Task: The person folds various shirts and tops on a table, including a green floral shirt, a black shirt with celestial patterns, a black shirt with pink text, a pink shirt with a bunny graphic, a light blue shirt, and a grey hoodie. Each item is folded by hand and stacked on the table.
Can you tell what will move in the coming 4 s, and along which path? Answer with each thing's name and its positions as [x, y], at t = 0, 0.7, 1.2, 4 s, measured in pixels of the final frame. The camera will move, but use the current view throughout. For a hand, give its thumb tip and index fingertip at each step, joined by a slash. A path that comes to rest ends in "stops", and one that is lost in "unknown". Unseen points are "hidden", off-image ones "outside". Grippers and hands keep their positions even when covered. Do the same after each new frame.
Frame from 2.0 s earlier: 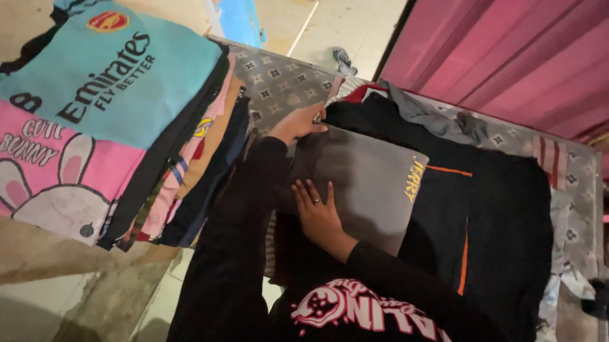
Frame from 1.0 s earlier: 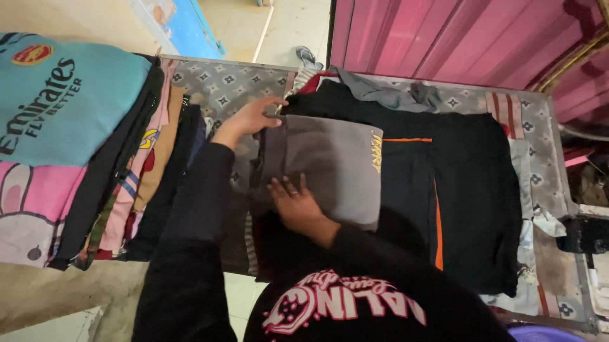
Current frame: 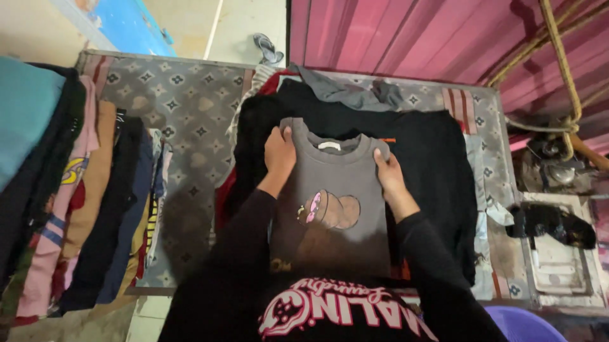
grey sweatshirt with cartoon print: [331, 201] [333, 185] [328, 168] [16, 187]
left hand: [290, 130]/[283, 134] [280, 233]/[273, 234] [276, 226]/[267, 221] unknown
right hand: [377, 151]/[373, 150] [356, 162]/[360, 157] [355, 148]/[346, 143] [394, 259]/[396, 240]

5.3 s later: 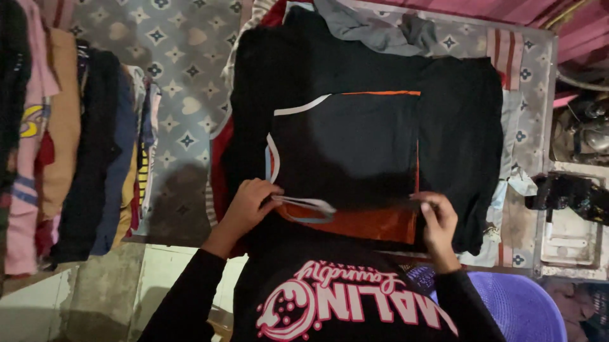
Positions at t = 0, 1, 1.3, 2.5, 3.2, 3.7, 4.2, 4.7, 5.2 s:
black tank top with white trim: [346, 152] [349, 152] [350, 161] [362, 168] [355, 165] [352, 166] [334, 164] [327, 164] [334, 155]
left hand: [280, 201]/[279, 193] [280, 122]/[277, 114] [279, 122]/[279, 115] [349, 166]/[357, 134] [351, 179]/[352, 140] [350, 179]/[352, 141] [350, 173]/[354, 140] [372, 131]/[381, 115] [293, 207]/[312, 183]
right hand: [420, 204]/[421, 199] [420, 111]/[422, 104] [424, 123]/[421, 113] [407, 144]/[420, 128] [397, 153]/[414, 147] [394, 157]/[401, 147] [355, 157]/[374, 137] [388, 213]/[372, 193] [389, 178]/[363, 178]

